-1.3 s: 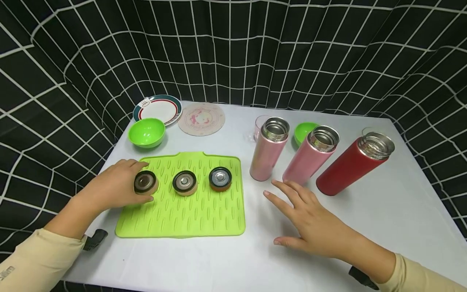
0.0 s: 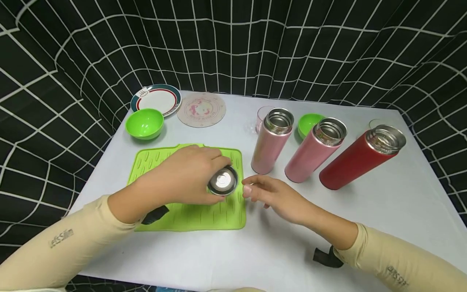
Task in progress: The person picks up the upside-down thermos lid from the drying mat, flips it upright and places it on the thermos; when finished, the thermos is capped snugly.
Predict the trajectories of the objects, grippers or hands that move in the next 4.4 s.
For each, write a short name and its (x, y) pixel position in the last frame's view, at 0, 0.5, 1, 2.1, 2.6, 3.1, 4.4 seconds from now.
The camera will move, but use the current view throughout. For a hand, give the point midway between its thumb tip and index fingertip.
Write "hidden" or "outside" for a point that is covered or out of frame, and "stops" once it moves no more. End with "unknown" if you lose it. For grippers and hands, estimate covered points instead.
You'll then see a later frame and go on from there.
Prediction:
pink thermos lid with steel top: (223, 181) (255, 191) (257, 178) (259, 157) (280, 101) (280, 109) (280, 113)
left hand: (228, 183) (255, 196) (260, 175) (266, 163) (285, 107) (287, 115) (287, 115)
right hand: (247, 188) (261, 192) (265, 179) (280, 161) (276, 137) (269, 143) (269, 142)

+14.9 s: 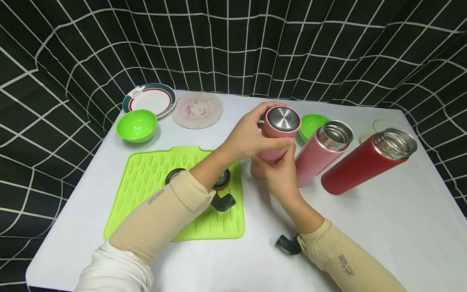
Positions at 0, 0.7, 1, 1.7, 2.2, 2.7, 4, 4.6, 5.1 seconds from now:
pink thermos lid with steel top: (174, 174) (174, 174) (174, 174) (177, 183) (189, 187) (250, 213) (247, 204) (244, 195) (291, 196)
pink thermos bottle: (322, 154) (322, 154) (322, 154) (322, 154) (322, 154) (322, 154) (322, 154) (315, 161) (287, 214)
left hand: (293, 124) (245, 137) (220, 172) (188, 180) (200, 185) (254, 209) (251, 201) (248, 193) (286, 192)
right hand: (270, 146) (275, 181) (268, 213) (262, 234) (262, 225) (253, 215) (320, 172) (302, 170) (272, 214)

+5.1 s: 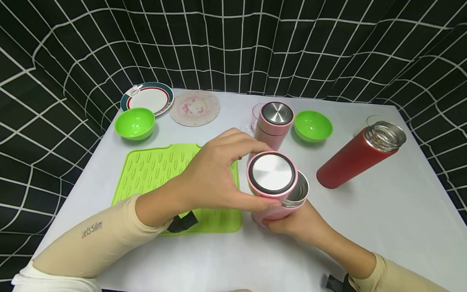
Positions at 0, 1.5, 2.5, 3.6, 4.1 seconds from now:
pink thermos lid with steel top: (272, 175) (294, 182) stops
pink thermos bottle: (281, 207) (272, 198) stops
left hand: (277, 182) (303, 183) (299, 187) stops

